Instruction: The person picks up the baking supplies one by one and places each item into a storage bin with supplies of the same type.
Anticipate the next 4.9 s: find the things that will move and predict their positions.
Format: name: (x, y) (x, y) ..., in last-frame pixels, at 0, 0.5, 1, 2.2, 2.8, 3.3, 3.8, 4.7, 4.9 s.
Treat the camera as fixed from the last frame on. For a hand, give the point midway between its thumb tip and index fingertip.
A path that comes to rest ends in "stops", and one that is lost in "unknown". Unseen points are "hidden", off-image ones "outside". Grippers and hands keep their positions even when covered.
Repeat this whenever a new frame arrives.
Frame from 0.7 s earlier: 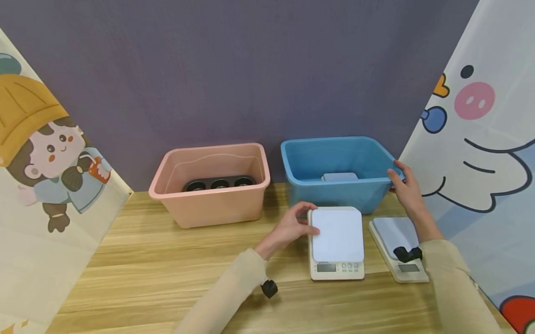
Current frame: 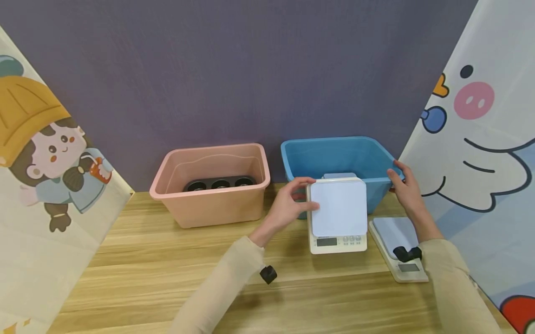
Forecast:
white digital kitchen scale: (338, 214) (340, 193) (340, 168) (337, 139) (328, 162) (325, 168) (321, 168) (306, 174) (306, 174)
left hand: (321, 194) (322, 172) (321, 147) (322, 124) (320, 146) (320, 156) (319, 157) (348, 162) (358, 168)

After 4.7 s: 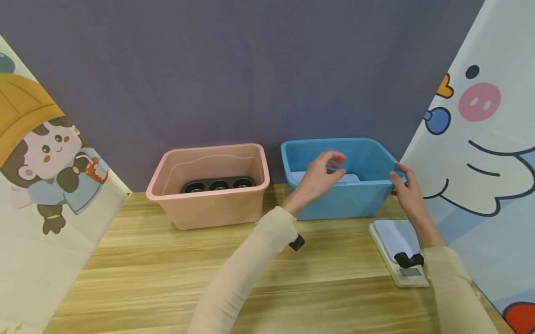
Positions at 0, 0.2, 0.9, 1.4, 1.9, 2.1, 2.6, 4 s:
white digital kitchen scale: (400, 251) (400, 251) (400, 251) (400, 251) (400, 251) (400, 251) (404, 250) (379, 246)
left hand: (350, 164) (360, 170) (364, 191) (369, 210) (376, 219) (377, 218) (386, 224) (361, 226)

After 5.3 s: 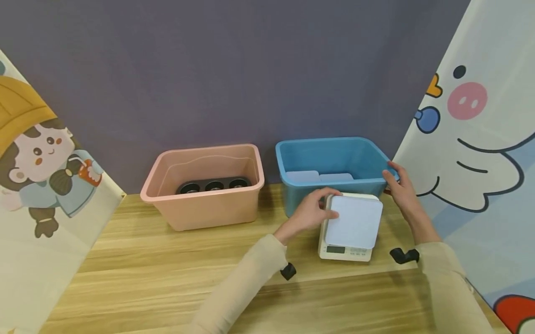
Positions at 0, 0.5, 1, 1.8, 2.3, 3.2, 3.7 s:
white digital kitchen scale: (351, 226) (349, 202) (341, 170) (334, 140) (324, 160) (318, 169) (306, 173)
left hand: (345, 204) (341, 179) (329, 144) (324, 118) (319, 141) (315, 157) (302, 153)

